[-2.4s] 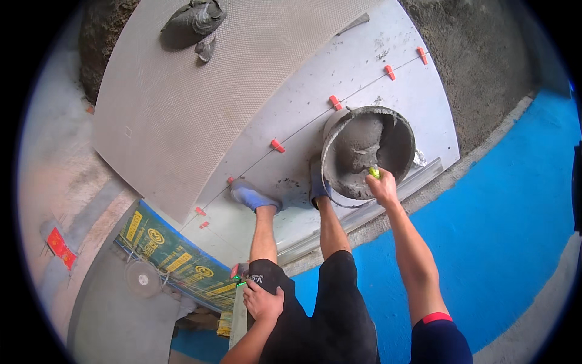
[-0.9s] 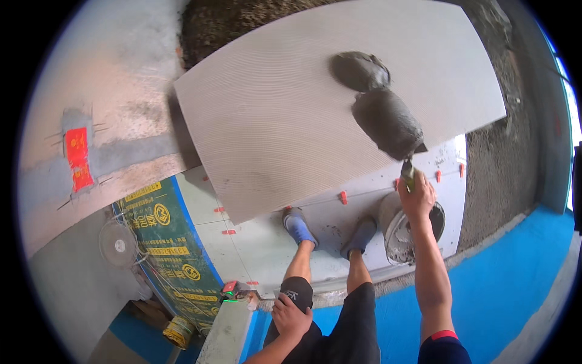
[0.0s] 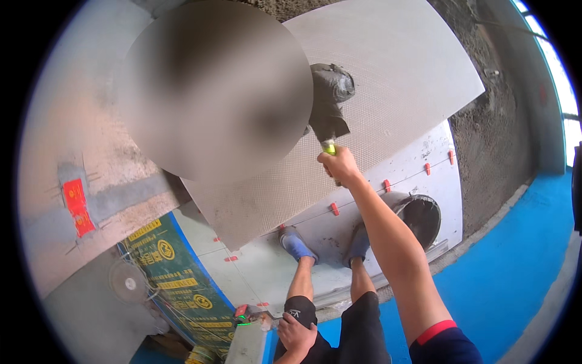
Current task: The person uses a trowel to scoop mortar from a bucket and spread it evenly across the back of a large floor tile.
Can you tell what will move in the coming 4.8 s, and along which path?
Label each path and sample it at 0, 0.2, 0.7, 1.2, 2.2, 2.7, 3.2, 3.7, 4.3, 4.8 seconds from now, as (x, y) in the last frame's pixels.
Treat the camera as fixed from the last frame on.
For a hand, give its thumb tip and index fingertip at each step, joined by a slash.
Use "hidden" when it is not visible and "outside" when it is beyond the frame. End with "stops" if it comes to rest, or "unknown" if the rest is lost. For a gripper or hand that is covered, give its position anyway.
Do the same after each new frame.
trowel with yellow-green handle: (328, 133) (380, 157) (415, 244) (395, 231) (412, 247) (439, 174) (443, 56) (450, 207) (401, 239) (397, 231)
right hand: (325, 156)/(329, 156) (374, 192)/(375, 195) (423, 251)/(425, 248) (394, 238)/(393, 240) (409, 265)/(408, 266) (439, 197)/(437, 201) (424, 81)/(430, 80) (445, 238)/(447, 236) (402, 247)/(402, 250) (400, 243)/(400, 248)

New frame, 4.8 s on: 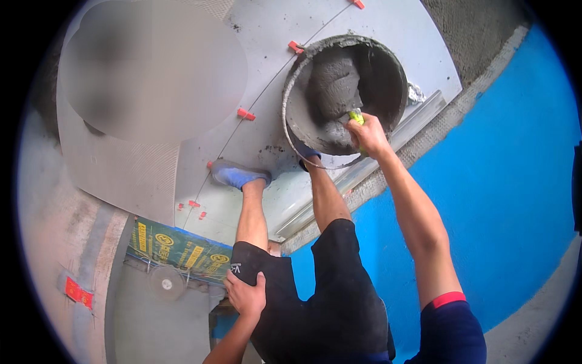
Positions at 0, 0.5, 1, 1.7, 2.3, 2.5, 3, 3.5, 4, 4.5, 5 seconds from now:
trowel with yellow-green handle: (346, 102) (354, 103) (385, 130) (108, 53) (84, 70) (94, 86) (102, 111) (108, 116) stops
mortar bucket with wire handle: (345, 96) (345, 96) (345, 96) (345, 96) (345, 96) (345, 96) (345, 96) (345, 96) (344, 95) (321, 105) (242, 234)
left hand: (259, 276)/(227, 272) (255, 274)/(223, 271) (267, 273)/(235, 269) (269, 273)/(241, 269) (269, 277)/(244, 271) (266, 277)/(241, 272) (271, 275)/(243, 269) (275, 272)/(247, 267) (294, 267)/(267, 270) (325, 261)/(302, 262) (330, 263)/(311, 266)
right hand: (347, 122)/(352, 130) (358, 139)/(358, 135) (384, 170)/(385, 172) (141, 74)/(151, 59) (112, 99)/(118, 83) (121, 109)/(127, 92) (122, 130)/(133, 117) (313, 150)/(324, 148) (386, 112)/(398, 134) (353, 140)/(352, 122) (266, 267)/(276, 257)

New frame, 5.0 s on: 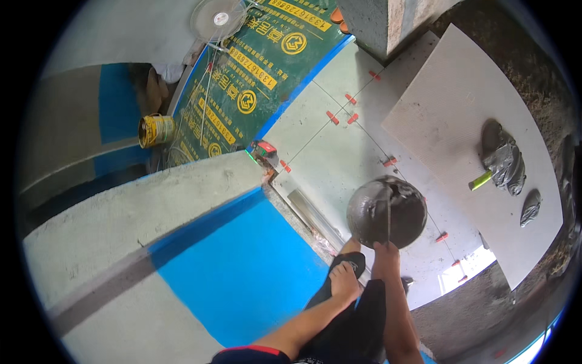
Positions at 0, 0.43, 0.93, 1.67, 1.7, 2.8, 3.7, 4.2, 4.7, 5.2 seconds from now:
trowel with yellow-green handle: (493, 170) (493, 170) (493, 170) (489, 171) (493, 171) (475, 168) (469, 157) (529, 180) (459, 134) (484, 88)
mortar bucket with wire handle: (387, 214) (333, 191) (311, 206) (323, 200) stops
left hand: (355, 279)/(343, 263) (367, 285)/(355, 273) (366, 279)/(352, 266) (398, 279)/(380, 265) (399, 280)/(381, 266) (402, 271)/(388, 258) (414, 271)/(398, 262) (416, 274)/(401, 265) (421, 274)/(403, 266) (422, 275)/(405, 268)
right hand: (378, 244)/(380, 249) (321, 223)/(322, 224) (305, 242)/(307, 227) (483, 168)/(474, 172) (487, 169)/(477, 172) (473, 182)/(474, 190) (468, 171)/(473, 174) (524, 179)/(518, 186) (464, 153)/(465, 157) (486, 105)/(492, 108)

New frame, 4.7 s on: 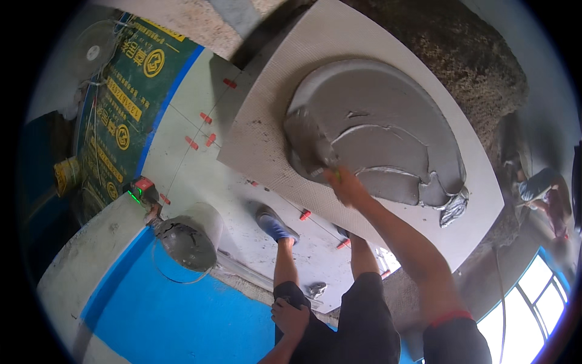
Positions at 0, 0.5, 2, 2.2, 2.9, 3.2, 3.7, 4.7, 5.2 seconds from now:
trowel with yellow-green handle: (316, 153) (366, 75) (388, 38) (423, 51) (373, 21) (371, 27) (331, 52) (357, 28) (404, 29)
left hand: (301, 307)/(279, 301) (304, 307)/(282, 302) (320, 306)/(293, 304) stops
right hand: (330, 173)/(338, 174) (372, 98)/(384, 100) (393, 51)/(404, 61) (422, 64)/(435, 73) (382, 25)/(385, 38) (390, 40)/(394, 48) (355, 60)/(356, 69) (379, 37)/(383, 45) (406, 34)/(416, 41)

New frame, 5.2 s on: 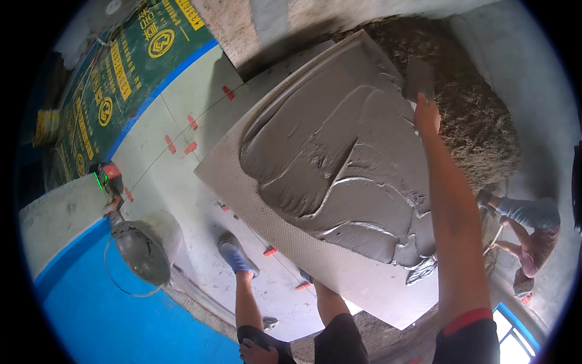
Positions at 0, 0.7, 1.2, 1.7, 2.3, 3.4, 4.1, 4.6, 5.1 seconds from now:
trowel with yellow-green handle: (420, 87) (342, 105) (258, 181) (243, 230) (245, 229) (270, 192) (246, 188) (219, 221) (299, 138)
left hand: (270, 349)/(244, 341) (265, 349)/(242, 342) (257, 349)/(235, 340) (245, 348)/(223, 337) stops
right hand: (418, 92)/(423, 100) (360, 117)/(356, 123) (280, 197)/(287, 193) (268, 256)/(275, 254) (250, 259)/(262, 255) (291, 226)/(300, 213) (262, 220)/(270, 211) (237, 247)/(252, 244) (307, 170)/(319, 169)

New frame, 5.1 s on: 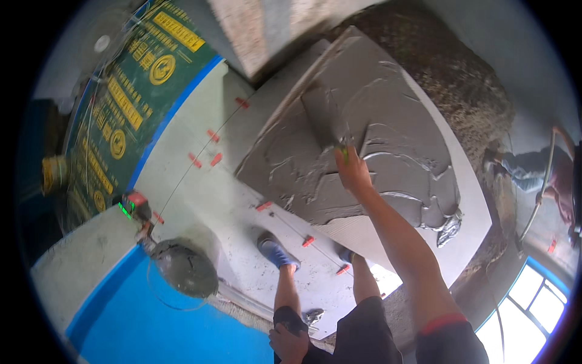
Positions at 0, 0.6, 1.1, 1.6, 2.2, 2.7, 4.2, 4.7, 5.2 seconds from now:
trowel with yellow-green handle: (327, 127) (449, 179) (425, 167) (450, 249) (383, 219) (430, 205) (484, 238) (484, 250) (483, 251)
left hand: (303, 331)/(280, 325) (310, 328)/(284, 321) (313, 326)/(287, 320) (316, 325)/(297, 317) (306, 318)/(288, 304) (317, 317)/(298, 307) (358, 323)/(337, 316) (355, 323)/(333, 317) (350, 287)/(328, 283)
right hand: (340, 153)/(349, 151) (438, 190)/(442, 191) (421, 187)/(413, 193) (445, 257)/(438, 259) (380, 238)/(372, 244) (426, 226)/(429, 230) (483, 243)/(476, 247) (484, 253)/(478, 255) (482, 250)/(477, 252)

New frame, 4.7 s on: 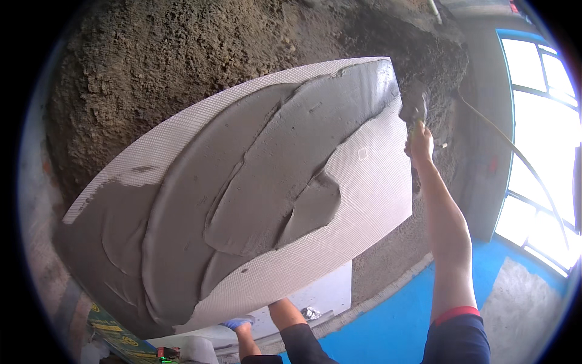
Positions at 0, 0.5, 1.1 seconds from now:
trowel with yellow-green handle: (416, 114) (420, 110) (314, 121)
left hand: outside (249, 334)/(238, 337) (219, 313)/(228, 301)
right hand: (420, 120)/(413, 129) (415, 112)/(410, 122) (327, 142)/(321, 158)

